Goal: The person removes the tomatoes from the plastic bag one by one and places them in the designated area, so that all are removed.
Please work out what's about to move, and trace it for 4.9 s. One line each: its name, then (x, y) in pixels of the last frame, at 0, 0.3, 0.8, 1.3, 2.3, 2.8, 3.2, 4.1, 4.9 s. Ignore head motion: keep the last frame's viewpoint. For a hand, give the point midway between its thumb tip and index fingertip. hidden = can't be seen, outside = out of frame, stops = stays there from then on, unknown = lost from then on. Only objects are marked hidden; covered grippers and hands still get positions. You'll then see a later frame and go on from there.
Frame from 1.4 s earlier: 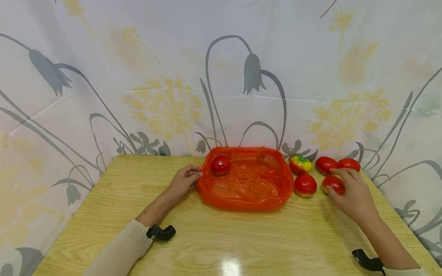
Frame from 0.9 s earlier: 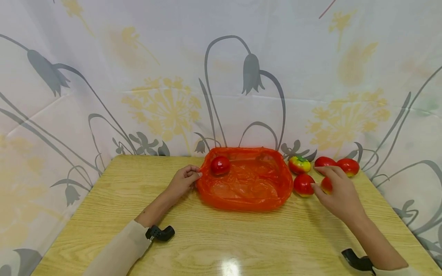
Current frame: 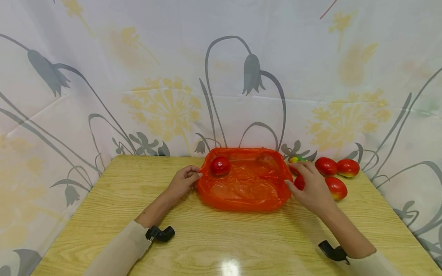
right hand: (288, 174) (281, 173) (267, 172) (257, 172) (234, 172) (226, 171) (221, 170) (217, 164) (220, 167)

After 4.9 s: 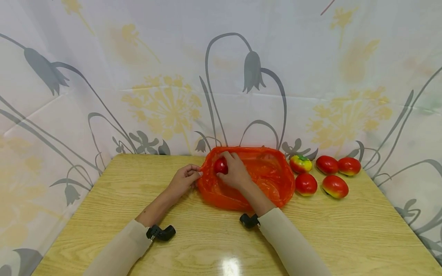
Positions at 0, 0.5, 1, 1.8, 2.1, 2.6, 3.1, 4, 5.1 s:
red tomato: (222, 166) (222, 166) (224, 167) (228, 169) (231, 169) (236, 170) (243, 172) (261, 173) (286, 172)
right hand: (220, 166) (221, 165) (221, 166) (226, 169) (229, 170) (234, 170) (241, 171) (260, 172) (283, 172)

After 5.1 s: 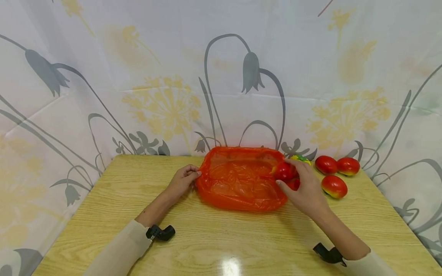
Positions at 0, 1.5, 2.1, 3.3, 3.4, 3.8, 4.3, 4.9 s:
red tomato: (285, 172) (314, 171) (329, 174) (355, 174) (357, 174) (362, 178) (364, 182) (361, 185)
right hand: (282, 172) (312, 172) (326, 175) (353, 172) (355, 172) (360, 174) (364, 179) (361, 182)

